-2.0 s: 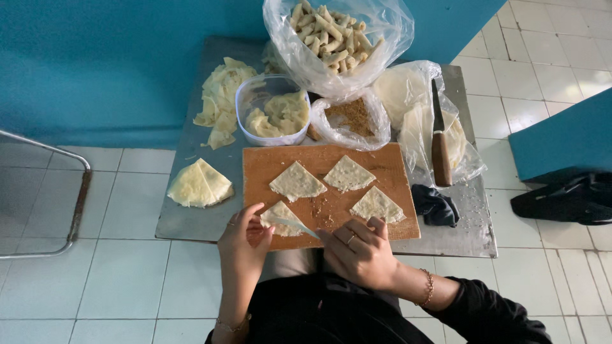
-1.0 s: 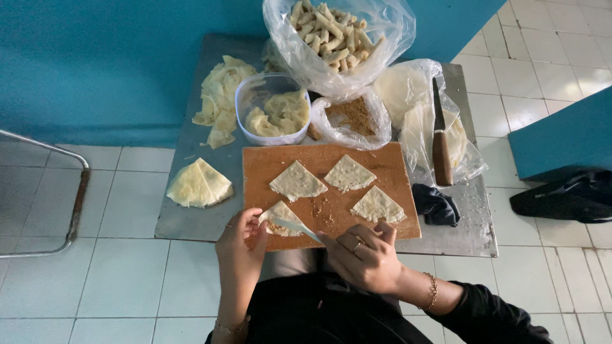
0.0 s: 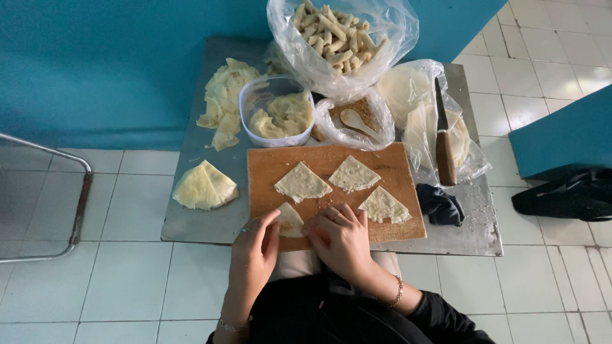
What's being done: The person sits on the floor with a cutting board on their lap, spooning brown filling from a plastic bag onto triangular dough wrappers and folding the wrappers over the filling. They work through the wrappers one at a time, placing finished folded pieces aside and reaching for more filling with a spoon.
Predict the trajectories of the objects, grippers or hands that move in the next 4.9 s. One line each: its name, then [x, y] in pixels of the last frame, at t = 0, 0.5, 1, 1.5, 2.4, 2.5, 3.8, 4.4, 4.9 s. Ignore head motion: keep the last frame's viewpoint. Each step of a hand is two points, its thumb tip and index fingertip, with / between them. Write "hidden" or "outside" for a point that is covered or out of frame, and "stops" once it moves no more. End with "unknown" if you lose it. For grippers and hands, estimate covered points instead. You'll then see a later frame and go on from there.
triangular dough wrapper: [290, 222] [285, 217] [279, 215] [278, 215] [280, 210] stops
left hand: [276, 229]/[278, 211] [274, 238]/[282, 216] [260, 240]/[281, 216] [271, 226]/[279, 209] [275, 220]/[272, 217] [276, 221]/[272, 216] [274, 217]/[269, 214] [275, 216]/[271, 212] [275, 224]/[272, 211]
right hand: [306, 231]/[309, 227] [302, 226]/[305, 200] [290, 224]/[290, 198] [284, 236]/[284, 197] [285, 221]/[285, 216] [286, 219]/[284, 216] [286, 215]/[289, 202] [293, 223]/[283, 211] [289, 227]/[286, 215]

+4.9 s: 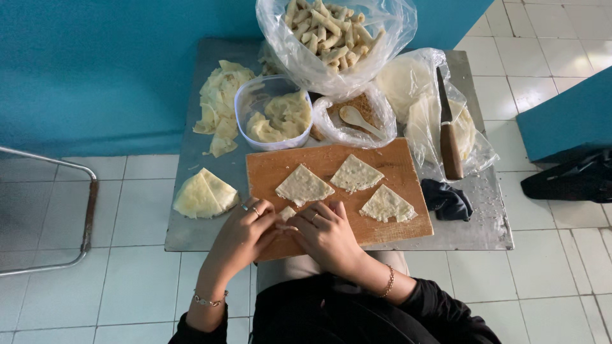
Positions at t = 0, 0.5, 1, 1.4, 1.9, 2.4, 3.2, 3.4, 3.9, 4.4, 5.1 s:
triangular dough wrapper: [287, 217] [288, 215] [288, 214] [290, 212] [292, 211] [288, 209] [310, 225] [322, 228] [365, 148] [334, 7] [334, 7]
left hand: [280, 233]/[277, 220] [283, 223]/[279, 219] [286, 229]/[286, 219] [290, 225]/[288, 218] [293, 224]/[291, 220] [285, 232]/[293, 213] [320, 245]/[315, 234] [329, 246]/[325, 237] [316, 235]/[309, 224] [297, 208]/[291, 205] [298, 200]/[300, 191]
right hand: [294, 235]/[291, 223] [294, 233]/[292, 220] [300, 229]/[294, 220] [299, 227]/[298, 218] [302, 232]/[299, 221] [305, 230]/[300, 215] [333, 243]/[321, 227] [341, 254]/[335, 229] [373, 187]/[373, 156] [393, 147]/[395, 141] [384, 135]/[382, 130]

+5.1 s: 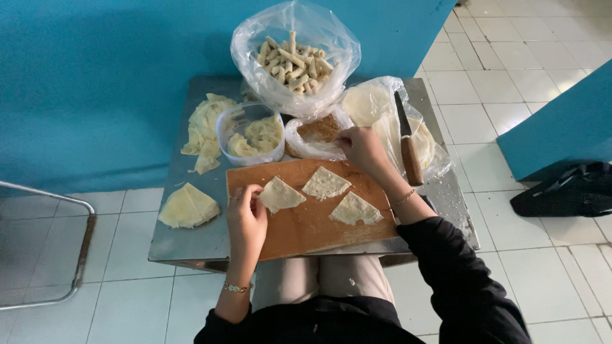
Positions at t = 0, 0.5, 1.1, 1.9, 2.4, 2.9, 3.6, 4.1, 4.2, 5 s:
white plastic spoon: [325, 143] [323, 136] [347, 140] [300, 222] [290, 224] [326, 144] [337, 139] [301, 217] [301, 220] [288, 222]
triangular dough wrapper: [280, 195] [282, 194] [312, 205] [285, 228] stops
left hand: [259, 200]/[259, 190] [262, 194]/[263, 186] [292, 199]/[291, 190] [262, 222]/[259, 214] [279, 235]/[259, 203] [267, 226]/[255, 207] [265, 223]/[256, 207] [266, 228]/[256, 210] stops
right hand: [338, 142]/[337, 138] [346, 131]/[347, 128] [376, 141]/[374, 140] [328, 222]/[324, 217] [326, 237]/[310, 222] [343, 145]/[341, 139] [362, 138]/[362, 135] [327, 216]/[323, 211] [325, 223]/[320, 217] [320, 228]/[311, 221]

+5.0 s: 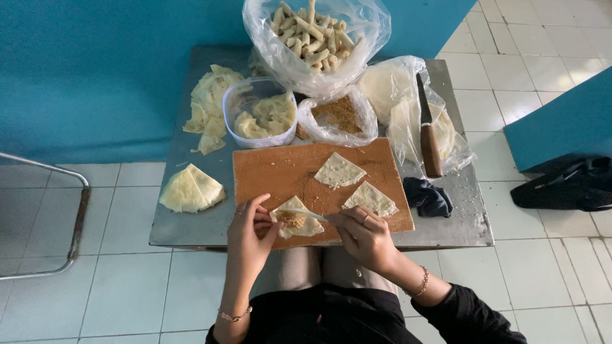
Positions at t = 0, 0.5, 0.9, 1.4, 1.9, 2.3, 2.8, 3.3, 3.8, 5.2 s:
white plastic spoon: [301, 213] [353, 143] [338, 119] stops
triangular dough wrapper: [296, 219] [295, 218] [295, 218] [295, 216] [289, 211] [286, 209] [288, 205] [287, 205] [289, 203] [290, 201]
left hand: [281, 222]/[268, 196] [274, 217]/[267, 200] [277, 219]/[271, 202] [284, 218]/[284, 201] [272, 237]/[288, 209] [272, 229]/[288, 205] [278, 219]/[285, 204] [281, 212]/[279, 206] [282, 210]/[276, 208] [275, 215]/[283, 206]
right hand: [338, 223]/[330, 215] [386, 155]/[382, 149] [327, 220]/[330, 209] [311, 231]/[314, 222] [302, 214]/[302, 185] [294, 222]/[289, 186] [296, 222]/[289, 195] [296, 214]/[296, 210] [291, 222]/[289, 212] [297, 217]/[293, 204]

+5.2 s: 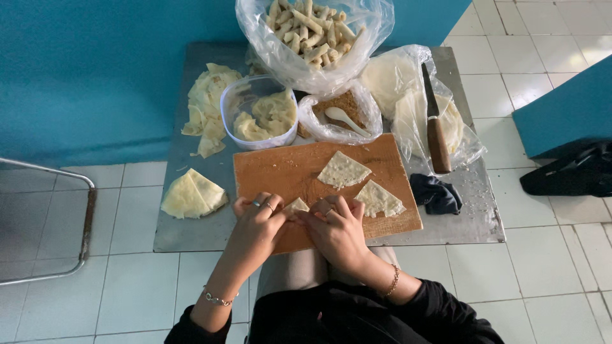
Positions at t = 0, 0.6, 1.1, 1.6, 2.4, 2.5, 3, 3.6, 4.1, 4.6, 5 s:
triangular dough wrapper: [296, 209] [297, 207] [297, 203] [297, 199] [298, 192] [301, 189] [313, 20] stops
triangular dough wrapper: [342, 170] [342, 170] [342, 170] [342, 170] [342, 170] [342, 170] [342, 170] [342, 170] [356, 169] [339, 194] [323, 210]
left hand: [282, 225]/[290, 215] [284, 221]/[286, 213] [288, 215]/[296, 202] [285, 208]/[293, 196] [291, 207]/[285, 197] [296, 207]/[288, 200] [306, 213]/[299, 208] [331, 185]/[316, 176] [343, 170]/[338, 168] [322, 195]/[317, 195] [307, 211]/[303, 214]
right hand: [305, 226]/[300, 213] [302, 223]/[299, 210] [309, 218]/[302, 207] [310, 211]/[302, 198] [310, 200]/[302, 188] [314, 193]/[306, 182] [346, 73]/[348, 57] [362, 135]/[366, 130] [367, 123]/[372, 123] [351, 116]/[350, 113] [358, 109]/[358, 106]

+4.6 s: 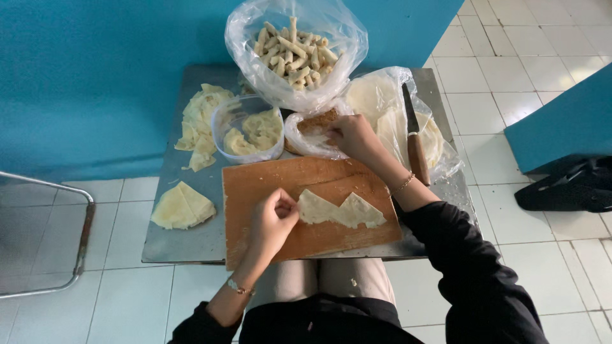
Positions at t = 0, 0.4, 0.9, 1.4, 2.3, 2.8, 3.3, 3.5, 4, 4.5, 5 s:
white plastic spoon: [320, 137] [319, 134] [330, 167] [301, 219] [299, 220] [300, 219] [295, 218] [300, 214] [308, 175] [317, 137] [317, 137]
triangular dough wrapper: [317, 207] [298, 221] [288, 221] [284, 229] [280, 227] [282, 228] [281, 227] [281, 226] [279, 228] [276, 225] [272, 223]
left hand: [298, 208]/[293, 208] [282, 223]/[278, 226] [279, 229]/[269, 213] [266, 250]/[276, 227] [268, 247]/[278, 224] [266, 247]/[272, 225] [268, 238]/[266, 234] [263, 233]/[256, 228] [260, 238]/[254, 235] [266, 230]/[265, 220] [271, 238]/[277, 214]
right hand: [327, 133]/[326, 130] [334, 127]/[335, 124] [356, 160]/[355, 154] [326, 213]/[324, 210] [328, 222]/[320, 213] [328, 221]/[320, 214] [324, 223]/[317, 214] [331, 215]/[322, 207] [347, 162]/[346, 150] [298, 238]/[304, 233] [295, 241]/[301, 213]

